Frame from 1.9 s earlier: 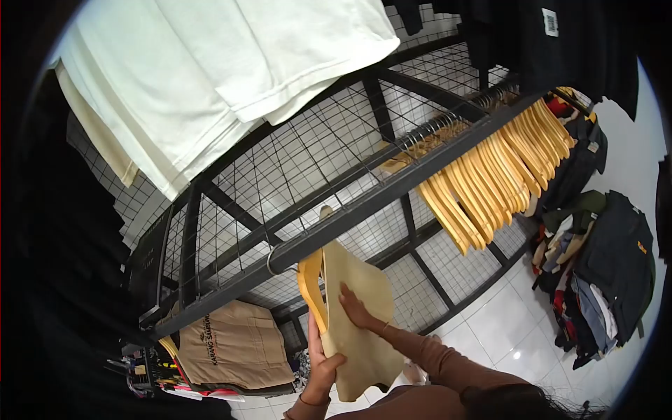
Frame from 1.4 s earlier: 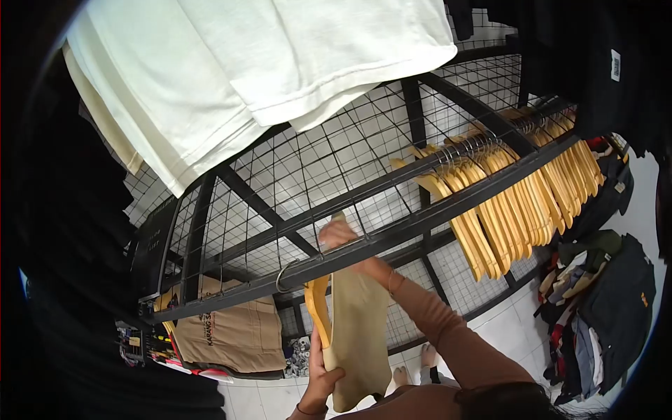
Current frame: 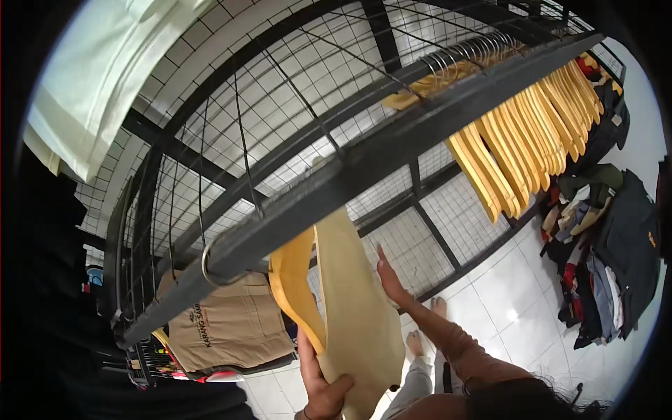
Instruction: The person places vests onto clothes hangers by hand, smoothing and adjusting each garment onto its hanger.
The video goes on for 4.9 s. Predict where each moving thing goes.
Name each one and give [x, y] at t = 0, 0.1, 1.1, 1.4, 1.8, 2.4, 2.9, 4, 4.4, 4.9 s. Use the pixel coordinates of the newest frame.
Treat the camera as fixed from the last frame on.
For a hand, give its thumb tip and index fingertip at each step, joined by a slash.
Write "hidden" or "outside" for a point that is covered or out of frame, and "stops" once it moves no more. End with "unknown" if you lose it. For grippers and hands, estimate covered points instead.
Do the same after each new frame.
beige vest: [357, 310] [354, 316] [370, 323] [349, 384] [368, 294] [357, 305] [358, 293] [325, 307] [344, 347] [368, 305]
wooden hanger: [289, 273] [289, 272] [284, 278] [288, 275] [287, 281] [293, 268] [294, 281] [327, 235] [326, 250] [321, 243]
left hand: [349, 370]/[308, 321] [351, 377]/[305, 314] [351, 364]/[300, 307] [350, 364]/[301, 305] [347, 379]/[302, 307] [344, 373]/[301, 305] [353, 366]/[306, 307] [272, 329]/[268, 294] [311, 380]/[308, 330] [318, 376]/[318, 331]
right hand: [375, 263]/[380, 245] [379, 282]/[379, 250] [366, 357]/[367, 336] [406, 358]/[385, 314] [382, 340]/[385, 327] [307, 170]/[303, 167] [298, 174]/[295, 170] [400, 197]/[396, 171] [302, 389]/[316, 346] [356, 363]/[378, 321]

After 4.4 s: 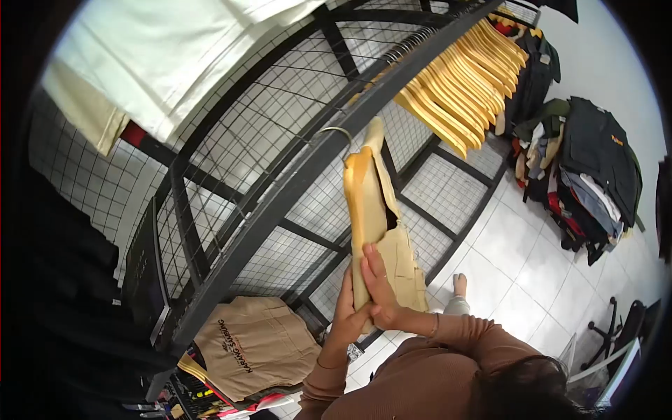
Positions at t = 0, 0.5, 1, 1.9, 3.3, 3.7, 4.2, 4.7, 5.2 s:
beige vest: [394, 247] [397, 218] [390, 222] [386, 221] [380, 224] [375, 233] [384, 212] [395, 216] [388, 224]
wooden hanger: [357, 178] [352, 175] [350, 175] [342, 186] [325, 218] [334, 206] [341, 182] [345, 174] [348, 177]
left hand: [377, 301]/[359, 257] [380, 299]/[367, 256] [375, 303]/[358, 258] [360, 290]/[347, 250] [360, 306]/[346, 277] [372, 302]/[359, 270] [378, 293]/[365, 262] [382, 291]/[371, 258] [388, 293]/[374, 256]
right hand: [376, 299]/[374, 250] [407, 271]/[408, 237] [388, 286]/[393, 246] [367, 118]/[369, 123] [364, 145]/[361, 130] [377, 209]/[377, 196] [380, 275]/[380, 238] [399, 287]/[402, 246] [402, 275]/[410, 254]

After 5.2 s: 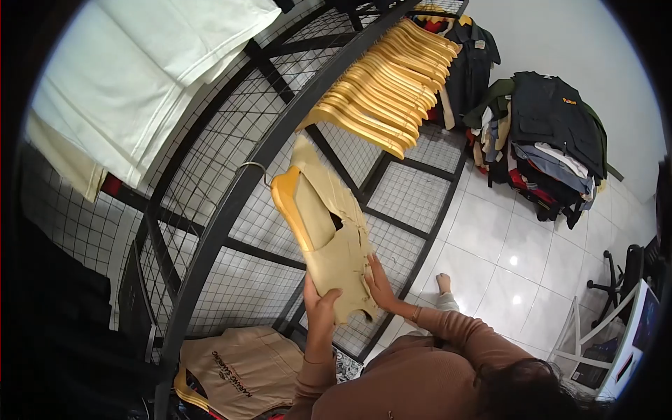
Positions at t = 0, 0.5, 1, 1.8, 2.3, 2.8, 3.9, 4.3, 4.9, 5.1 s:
beige vest: [336, 231] [339, 238] [335, 245] [335, 265] [334, 251] [337, 252] [386, 301] [390, 331] [366, 361] [350, 349]
wooden hanger: [286, 194] [286, 194] [284, 195] [281, 203] [274, 195] [289, 184] [345, 342] [359, 409] [301, 418] [277, 404]
left hand: [340, 290]/[322, 260] [343, 290]/[326, 258] [332, 291]/[318, 265] [327, 299]/[317, 284] [313, 276]/[301, 271] [299, 269]/[287, 274] [331, 368]/[319, 361] [354, 404]/[342, 399] outside/[296, 414] [276, 398]/[268, 387]
right hand: [364, 276]/[370, 257] [360, 273]/[360, 259] [344, 198]/[353, 188] [294, 138]/[291, 134] [289, 148]/[287, 141] [317, 180]/[298, 169] [365, 314]/[337, 314] [350, 392]/[348, 379] [347, 408]/[303, 396] [305, 408]/[293, 394]

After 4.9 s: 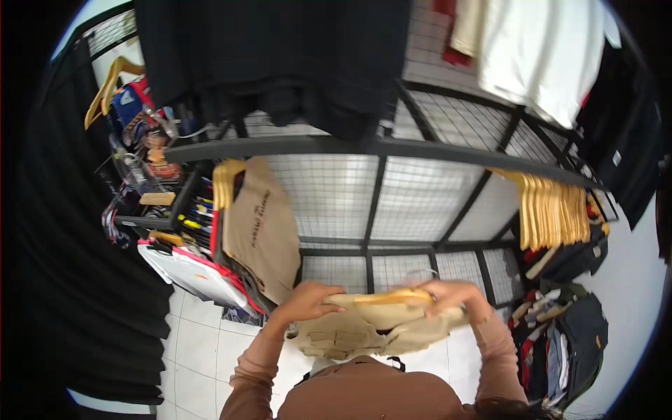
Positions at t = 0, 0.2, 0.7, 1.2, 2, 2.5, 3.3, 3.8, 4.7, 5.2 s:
beige vest: [368, 328] [367, 308] [325, 271] [273, 248] [262, 223] stops
wooden hanger: [399, 297] [375, 271] [270, 183] [221, 157] [236, 182] hidden hidden hidden hidden hidden
left hand: [343, 312]/[342, 297] [332, 271]/[336, 258] [252, 235]/[245, 211] [234, 228]/[221, 204] [293, 242]/[286, 211] [387, 337]/[391, 323] [469, 348]/[464, 334] [489, 364]/[487, 355] [495, 410]/[498, 401] [560, 413]/[569, 406]
right hand: [422, 324]/[396, 287] [382, 297]/[373, 281] [284, 205]/[285, 182] [223, 179]/[231, 157] [341, 271]/[355, 262] outside outside outside unknown

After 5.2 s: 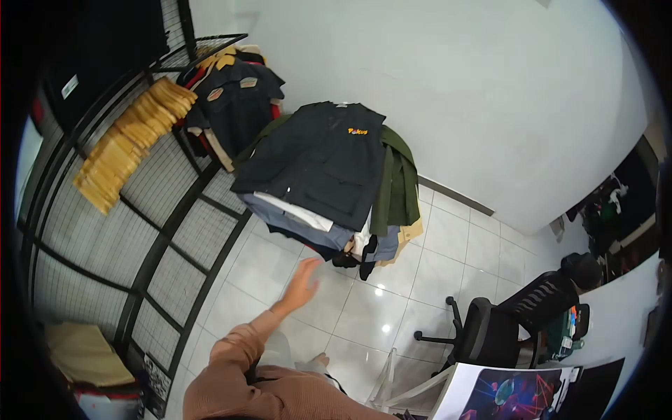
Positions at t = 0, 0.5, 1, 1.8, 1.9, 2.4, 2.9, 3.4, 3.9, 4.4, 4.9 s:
black vest with orange logo: [320, 163] [316, 158] [321, 159] [313, 209] [310, 211] [313, 248] [276, 299] [184, 296] [120, 288] [127, 315] [112, 294]
left hand: [319, 282]/[321, 263] [204, 144]/[184, 114] [181, 93]/[185, 62] [293, 151]/[289, 148] [292, 144]/[291, 147] [257, 183]/[276, 172] [169, 281]/[192, 259] [113, 273]/[120, 263] [70, 292]/[75, 288] [109, 346]/[106, 338] [75, 317]/[71, 311]
right hand: [468, 413]/[480, 419] [351, 210]/[359, 216] [361, 218]/[366, 221] [314, 280]/[316, 283] [312, 287]/[315, 291] [297, 349]/[302, 351] [328, 406]/[364, 396] [204, 357]/[232, 349] [113, 303]/[115, 285] [84, 272]/[82, 260] [84, 229]/[87, 219]

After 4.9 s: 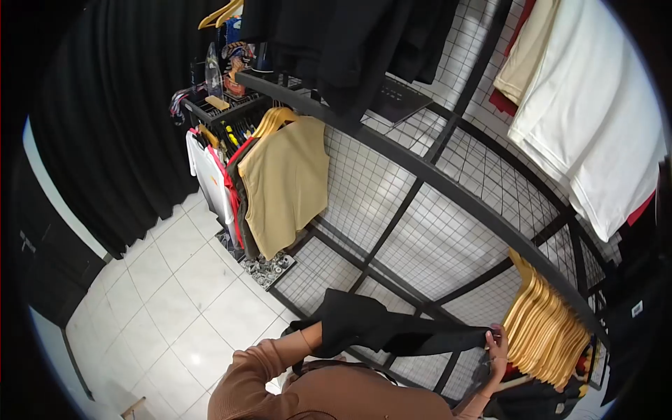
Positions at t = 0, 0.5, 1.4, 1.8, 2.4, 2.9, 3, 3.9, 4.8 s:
black vest with orange logo: [388, 328] [382, 327] [448, 295] [428, 262] [404, 271] [381, 339] [374, 357] [358, 365] [409, 242]
wooden hanger: hidden hidden [530, 295] [501, 350] [421, 325] [402, 361] [391, 363] [400, 359] [460, 230]
left hand: [371, 334]/[381, 324] [414, 332]/[421, 317] [452, 282]/[460, 270] [433, 253]/[444, 248] [406, 270]/[421, 271] [371, 293]/[386, 288] [360, 308]/[374, 302] [333, 316]/[345, 311] [403, 238]/[413, 230]
right hand: [486, 334]/[494, 326] [513, 310]/[526, 307] [518, 314]/[528, 310] [493, 375]/[500, 372] [397, 342]/[388, 330] outside/[413, 416] outside outside [485, 215]/[483, 224]

